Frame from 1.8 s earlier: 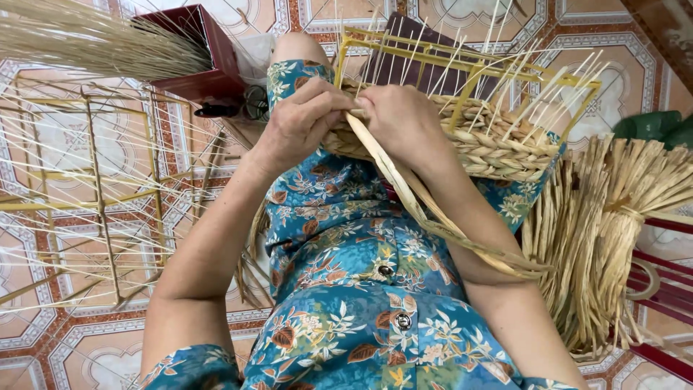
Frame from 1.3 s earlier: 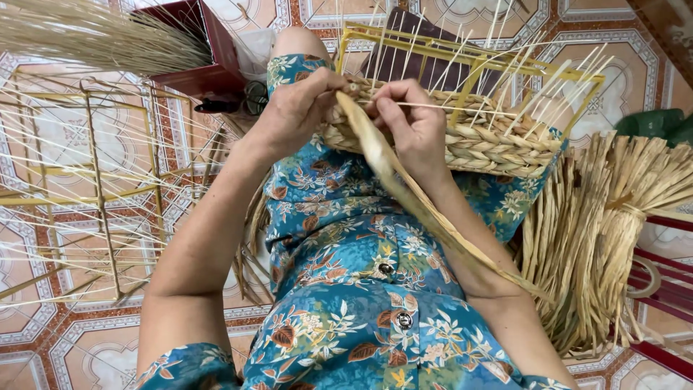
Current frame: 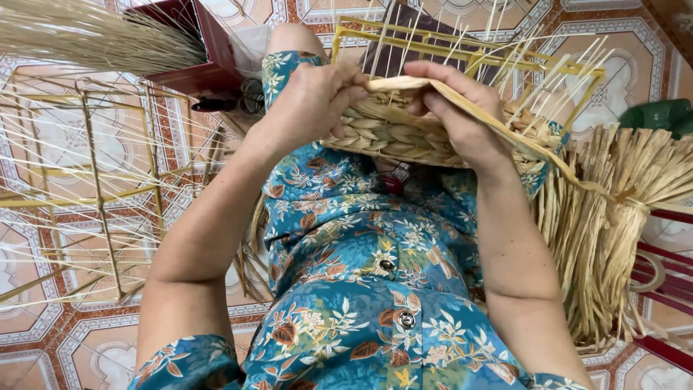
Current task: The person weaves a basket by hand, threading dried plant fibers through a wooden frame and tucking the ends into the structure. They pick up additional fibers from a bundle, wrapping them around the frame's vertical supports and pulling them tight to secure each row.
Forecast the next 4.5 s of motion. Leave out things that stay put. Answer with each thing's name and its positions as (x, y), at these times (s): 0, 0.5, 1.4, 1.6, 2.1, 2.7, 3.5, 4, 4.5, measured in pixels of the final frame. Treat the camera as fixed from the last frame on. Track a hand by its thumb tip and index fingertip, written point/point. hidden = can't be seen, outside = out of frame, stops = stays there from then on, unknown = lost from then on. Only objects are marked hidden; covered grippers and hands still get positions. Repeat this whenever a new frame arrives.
dried fiber strand: (440, 161) (399, 175) (374, 129) (385, 123) (477, 129) (494, 120) (438, 120) (419, 146) (457, 182)
dried fiber strand: (493, 124) (458, 109) (462, 140) (500, 160) (470, 164) (437, 168) (495, 112) (541, 67) (581, 229)
left hand: (363, 91)/(364, 88) (359, 91)/(363, 87) (365, 91)/(366, 62) (371, 100)/(377, 97) (372, 107)/(371, 97) (391, 106)/(399, 101) (410, 114)/(406, 99) (395, 95)/(391, 93) (419, 92)/(421, 101)
right hand: (425, 93)/(410, 68) (400, 120)/(379, 112) (381, 140)/(373, 134) (397, 134)/(399, 124) (404, 103)/(400, 91) (454, 132)/(467, 105) (459, 126)/(464, 114) (429, 100)/(424, 99) (466, 139)/(479, 135)

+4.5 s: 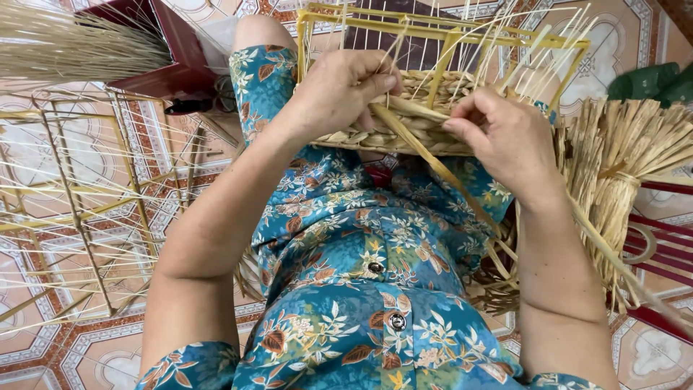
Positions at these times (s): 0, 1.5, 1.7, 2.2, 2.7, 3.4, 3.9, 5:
woven basket on yellow frame: (431, 87) (430, 91) (432, 91) (435, 93) (433, 99) (421, 99) (428, 99) (418, 95)
dried fiber strand: (439, 168) (534, 90) (473, 107) (474, 120) hidden hidden hidden hidden
dried fiber strand: (568, 206) (441, 163) (443, 167) (454, 165) (520, 51) (522, 66) (454, 77) (531, 159)
left hand: (392, 79)/(396, 87) (409, 94)/(412, 89) (429, 97)/(429, 96) (385, 66)/(386, 64) (426, 135)/(416, 128) (424, 105)/(429, 96) (425, 108)/(422, 108) (370, 160)/(366, 87)
right hand: (447, 123)/(460, 117) (464, 96)/(474, 65) (470, 116)/(475, 98) (475, 136)/(485, 131) (462, 93)/(465, 83) (441, 86)/(443, 86) (476, 118)/(464, 115) (550, 167)/(563, 166)

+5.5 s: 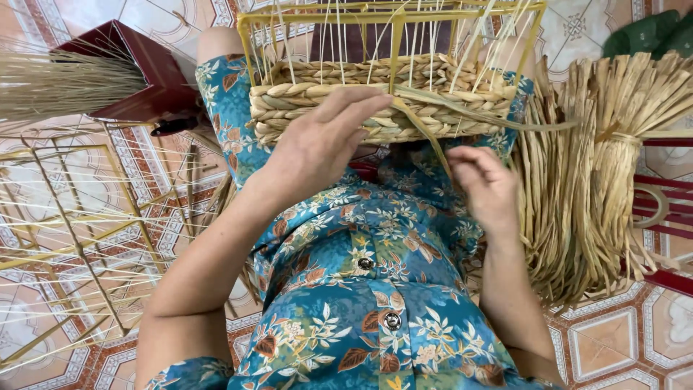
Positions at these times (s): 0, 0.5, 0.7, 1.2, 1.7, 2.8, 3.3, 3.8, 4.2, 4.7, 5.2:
woven basket on yellow frame: (384, 80) (384, 84) (382, 87) (392, 86) (383, 88) (375, 79) (376, 82) (378, 80) (371, 78) (364, 81) (369, 84)
long dried fiber strand: hidden hidden hidden hidden hidden (573, 140) (568, 138) (559, 134) (548, 130) (535, 130) (540, 136)
left hand: (359, 137)/(385, 98) (390, 97)/(401, 77) (396, 103)/(393, 91) (406, 90)/(407, 84) (412, 102)/(424, 92) (398, 96)/(396, 89) (395, 99)/(397, 83) (396, 93)/(400, 76) (387, 103)/(386, 96) (384, 118)/(384, 113) (404, 108)/(411, 97)
right hand: (458, 165)/(453, 154) (450, 127)/(447, 113) (425, 109)/(418, 90) (429, 130)/(430, 114) (454, 120)/(475, 115) (569, 121)/(575, 117) unknown

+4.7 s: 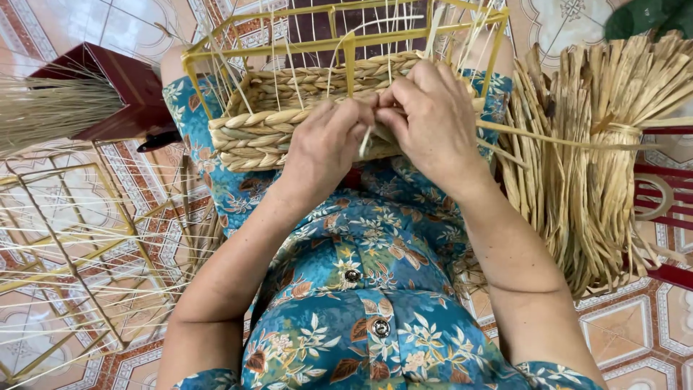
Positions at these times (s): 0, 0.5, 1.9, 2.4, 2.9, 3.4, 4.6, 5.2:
long dried fiber strand: (520, 132) (524, 139) (540, 161) (533, 154) (516, 134) (504, 128) (483, 170) (466, 161)
left hand: (365, 129)/(363, 124) (384, 117)/(391, 105) (380, 120)/(378, 110) (379, 111)/(377, 105) (366, 135)/(364, 129) (372, 102)/(362, 97) (386, 99)/(386, 97) (385, 100)/(389, 94)
right hand: (379, 113)/(390, 102) (426, 142)/(427, 134) (410, 138)/(412, 123) (418, 118)/(422, 105) (395, 116)/(397, 94) (394, 126)/(402, 106) (461, 107)/(455, 111) (467, 124)/(478, 108)

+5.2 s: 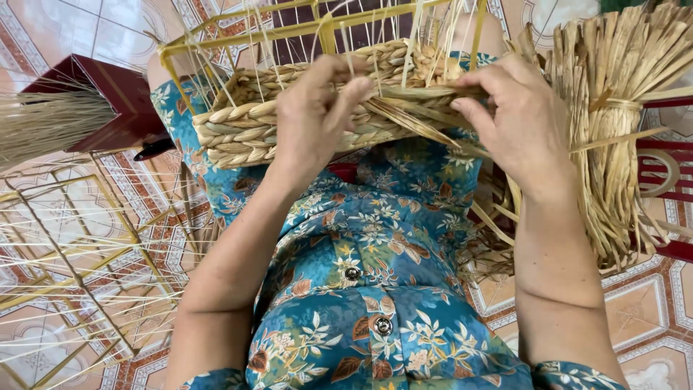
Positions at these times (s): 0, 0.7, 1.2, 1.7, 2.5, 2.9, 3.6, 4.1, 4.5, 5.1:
long dried fiber strand: (455, 143) (555, 51) (536, 66) (573, 103) (587, 108) (589, 137) (485, 161) (490, 163) (517, 125) (580, 40)
left hand: (366, 86)/(370, 80) (394, 94)/(390, 85) (390, 106)/(385, 91) (404, 97)/(412, 84) (411, 103)/(421, 66) (411, 102)/(404, 92) (433, 95)/(444, 75) (409, 81)/(407, 70) (446, 121)/(441, 80) (431, 98)/(433, 83)
right hand: (454, 104)/(465, 87) (433, 81)/(438, 80) (442, 62)/(435, 68) (469, 98)/(478, 77) (466, 130)/(480, 123) (451, 111)/(451, 103) (464, 108)/(491, 69) (474, 117)/(492, 102) (485, 109)/(494, 114) (462, 58)/(468, 53)

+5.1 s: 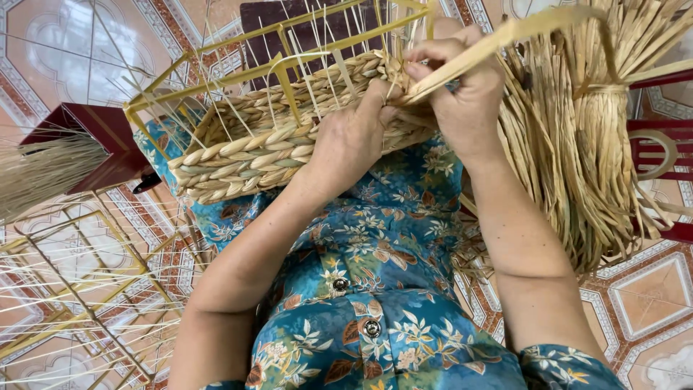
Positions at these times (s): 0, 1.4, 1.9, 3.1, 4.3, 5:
woven basket on yellow frame: (292, 110) (284, 115) (290, 110) (284, 108) (279, 110) (330, 85)
left hand: (389, 105)/(387, 90) (389, 101)/(386, 45) (417, 95)/(404, 90) (395, 118)/(401, 89) (434, 77)/(420, 53) (186, 125)/(180, 112)
right hand: (413, 62)/(417, 57) (435, 143)/(444, 120) (446, 83)/(448, 77) (464, 41)/(462, 42) (426, 67)/(415, 59) (490, 90)/(446, 27)

